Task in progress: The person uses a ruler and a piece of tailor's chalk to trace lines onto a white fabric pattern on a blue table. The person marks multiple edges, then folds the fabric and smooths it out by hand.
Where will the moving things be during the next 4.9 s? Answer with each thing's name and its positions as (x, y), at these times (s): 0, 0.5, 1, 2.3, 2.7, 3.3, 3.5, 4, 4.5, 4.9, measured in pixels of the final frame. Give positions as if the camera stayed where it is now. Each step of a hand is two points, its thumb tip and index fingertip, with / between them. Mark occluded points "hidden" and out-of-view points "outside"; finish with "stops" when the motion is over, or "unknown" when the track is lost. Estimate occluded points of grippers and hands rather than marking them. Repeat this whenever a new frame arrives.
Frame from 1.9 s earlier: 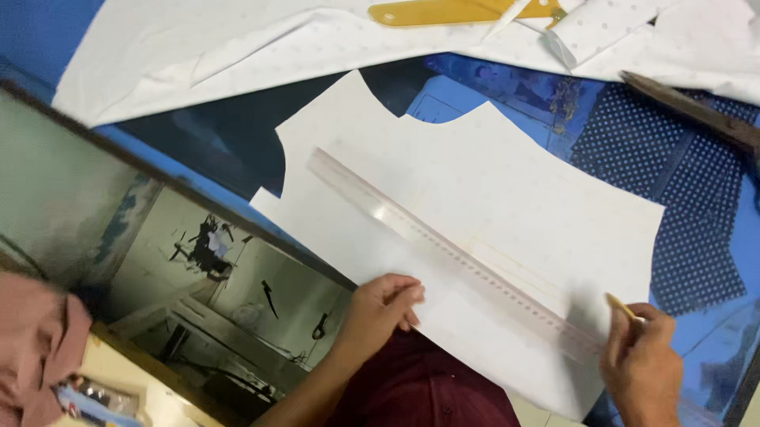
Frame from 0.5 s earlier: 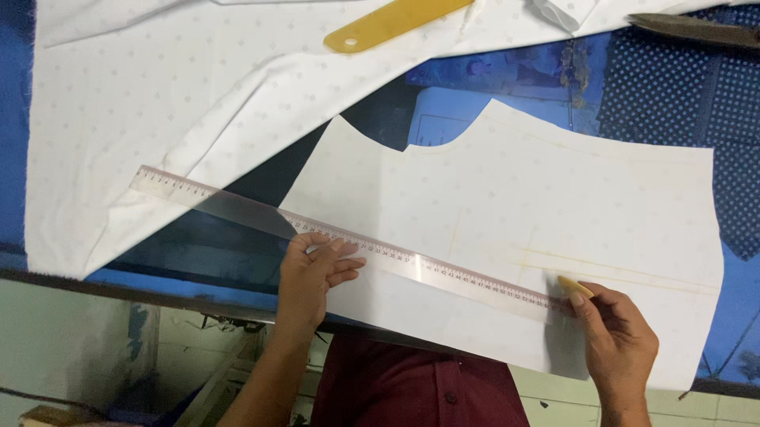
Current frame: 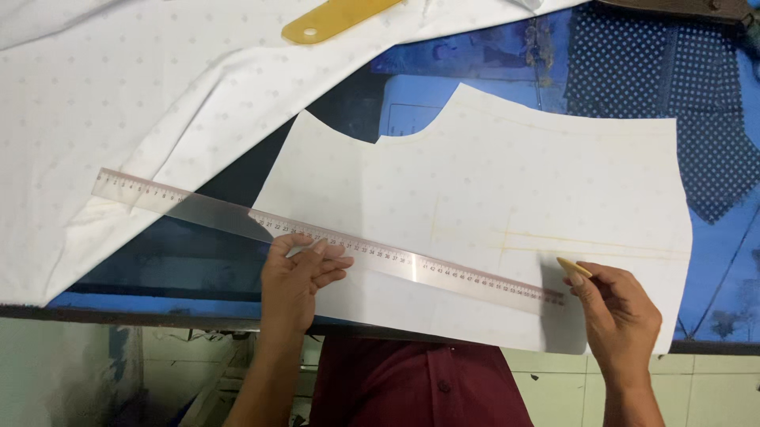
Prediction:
clear plastic ruler: (329, 244) (353, 229) (363, 192) (373, 175) (383, 173) (381, 170) (383, 172) (341, 223) (378, 246) (375, 266)
yellow tailor's chalk: (574, 267) (480, 277) (459, 233) (423, 170) (406, 145) (384, 121) (405, 171) (508, 291) (543, 298) (602, 267)
left hand: (322, 244)/(312, 243) (348, 227)/(339, 224) (353, 169)/(341, 161) (363, 156)/(346, 146) (376, 155)/(361, 143) (379, 155)/(363, 143) (377, 157)/(362, 144) (337, 224)/(337, 224) (395, 255)/(387, 253) (370, 271)/(357, 263)
right hand: (578, 276)/(579, 269) (484, 288)/(483, 279) (461, 241)/(460, 232) (422, 181)/(419, 166) (414, 151)/(419, 141) (391, 127)/(394, 116) (417, 174)/(415, 162) (513, 299)/(508, 297) (551, 306)/(550, 296) (604, 273)/(608, 267)

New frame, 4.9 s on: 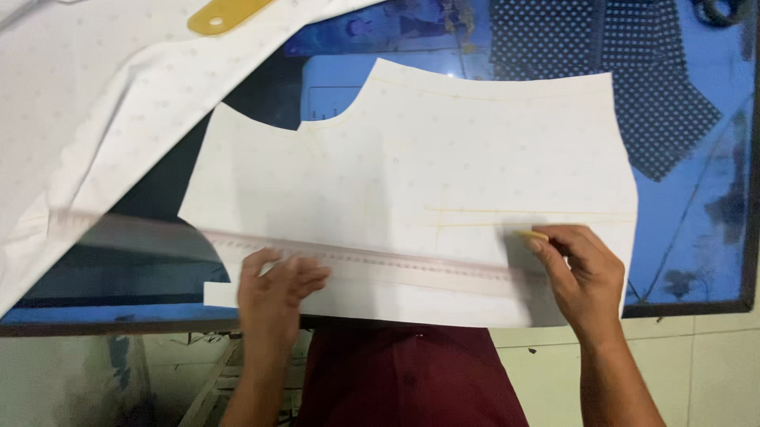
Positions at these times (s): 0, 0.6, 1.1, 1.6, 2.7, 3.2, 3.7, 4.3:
clear plastic ruler: (297, 255) (286, 265) (281, 253) (264, 244) (224, 218) (204, 196) (191, 174) (191, 126)
yellow tailor's chalk: (531, 235) (514, 224) (511, 226) (472, 224) (423, 222) (390, 215) (371, 209) (358, 203)
left hand: (299, 261)/(285, 253) (282, 266)/(267, 269) (278, 256)/(262, 259) (273, 243)/(260, 242) (240, 215)/(226, 213) (228, 199)/(218, 198) (214, 176)/(203, 175) (204, 131)/(193, 129)
right hand: (533, 241)/(537, 234) (523, 230)/(516, 219) (518, 232)/(510, 221) (476, 226)/(474, 221) (430, 226)/(426, 221) (397, 221)/(395, 217) (376, 214)/(376, 213) (363, 208)/(362, 204)

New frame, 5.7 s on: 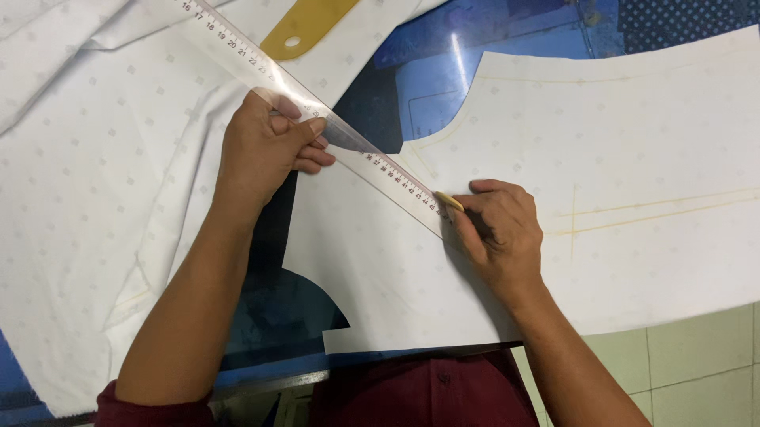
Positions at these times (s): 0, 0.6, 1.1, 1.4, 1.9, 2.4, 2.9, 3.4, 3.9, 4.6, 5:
clear plastic ruler: (303, 116) (310, 88) (265, 213) (317, 265) (396, 323) (377, 318) (353, 297) (340, 285) (337, 308) (315, 306) (306, 297)
yellow tailor's chalk: (449, 200) (407, 157) (470, 249) (648, 243) (651, 224) (620, 231) (608, 229) (581, 230) (578, 231) (547, 237) (529, 239)
left hand: (320, 118)/(298, 112) (322, 103)/(295, 95) (251, 209)/(240, 202) (329, 271)/(304, 264) (373, 313)/(350, 316) (366, 303)/(343, 305) (355, 282)/(330, 281) (352, 274)/(327, 273) (333, 300)/(313, 300) (330, 293)/(304, 293) (322, 288)/(293, 282)
right hand: (453, 210)/(457, 208) (407, 166)/(409, 159) (471, 265)/(468, 249) (640, 257)/(641, 246) (661, 230)/(661, 220) (627, 233)/(622, 223) (614, 229)/(613, 228) (590, 229)/(586, 226) (582, 233)/(581, 229) (553, 237)/(549, 234) (533, 242)/(530, 238)

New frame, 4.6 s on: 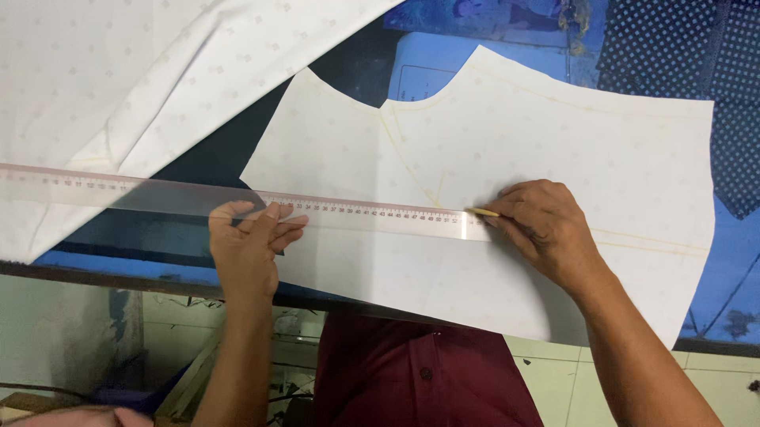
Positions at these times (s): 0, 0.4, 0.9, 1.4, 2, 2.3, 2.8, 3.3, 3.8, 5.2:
clear plastic ruler: (255, 205) (249, 194) (249, 164) (259, 116) (287, 58) (298, 37) (321, 3) outside outside (264, 120)
yellow tailor's chalk: (483, 212) (467, 209) (457, 207) (447, 198) (445, 191) (438, 181) (432, 166) (419, 142) (407, 105) (467, 263)
left hand: (274, 206)/(252, 203) (268, 198)/(245, 189) (262, 166)/(242, 157) (268, 119)/(249, 108) (296, 60)/(277, 45) (309, 40)/(289, 23) (329, 9)/outside outside outside (237, 81)/(234, 76)
right hand: (488, 213)/(485, 210) (469, 213)/(468, 208) (460, 209)/(460, 206) (452, 204)/(452, 199) (447, 199)/(447, 191) (440, 189)/(443, 182) (433, 173)/(437, 164) (420, 150)/(423, 141) (406, 110)/(410, 104) (465, 274)/(467, 265)

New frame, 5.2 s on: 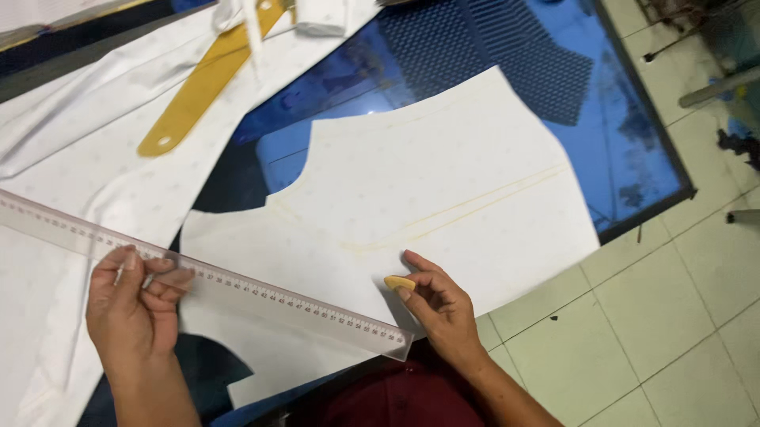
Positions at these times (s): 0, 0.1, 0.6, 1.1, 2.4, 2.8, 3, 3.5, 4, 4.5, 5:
clear plastic ruler: (176, 273) (191, 266) (304, 268) (416, 267) hidden (380, 157) (264, 260) (231, 324) (240, 320) (245, 322) (250, 320)
yellow tailor's chalk: (399, 282) (422, 271) (577, 199) (543, 241) hidden (521, 240) (437, 306) (277, 228) (246, 197) (246, 198) (245, 205)
white cut fabric pattern piece: (392, 231) (392, 231) (392, 231) (392, 231) (411, 206) (439, 175) stops
left hand: (134, 258)/(130, 255) (159, 255)/(156, 250) (278, 263)/(267, 263) (390, 262)/(382, 265) (487, 266)/(454, 212) (342, 196)/(344, 176) (177, 240)/(172, 227) (236, 310)/(231, 326) (252, 316)/(229, 291) (255, 331)/(235, 304) (256, 332)/(234, 306)
right hand: (403, 291)/(400, 284) (423, 281)/(421, 274) (574, 210)/(571, 202) (556, 243)/(538, 237) unknown

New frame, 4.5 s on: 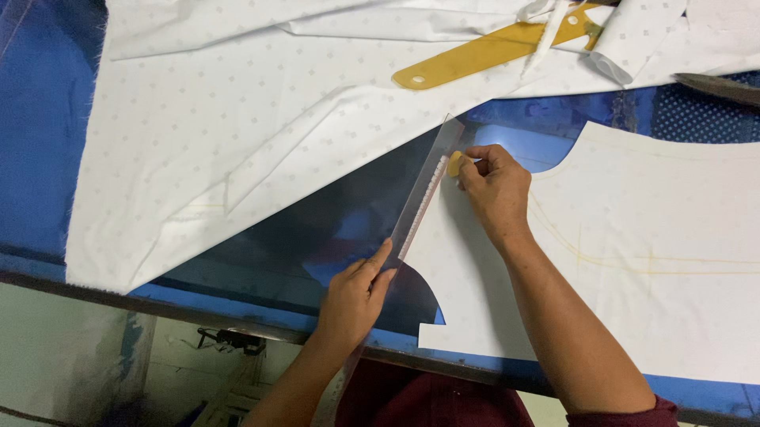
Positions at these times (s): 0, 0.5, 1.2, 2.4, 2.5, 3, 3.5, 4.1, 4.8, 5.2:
clear plastic ruler: (388, 261) (391, 261) (394, 263) (572, 139) (549, 173) (727, 270) (745, 304) (759, 260) (746, 246) (745, 262)
yellow tailor's chalk: (456, 164) (453, 169) (405, 290) (630, 386) (661, 367) outside outside outside (752, 291) (743, 296)
white cut fabric pattern piece: (600, 255) (600, 255) (600, 255) (600, 255) (600, 255) (567, 252) (507, 245) (542, 266) (535, 266) (483, 266)
left hand: (391, 273)/(390, 241) (389, 274)/(386, 241) (393, 276)/(391, 245) (582, 152)/(565, 130) (551, 182)/(541, 179) (616, 287)/(606, 234) (527, 272)/(521, 221) (650, 325)/(627, 270) (378, 246)/(325, 241) (289, 261)/(277, 266)
right hand: (465, 162)/(468, 155) (460, 170)/(462, 159) (410, 299)/(407, 283) (635, 398)/(608, 384) (667, 379)/(643, 361) outside outside outside outside (752, 298)/outside

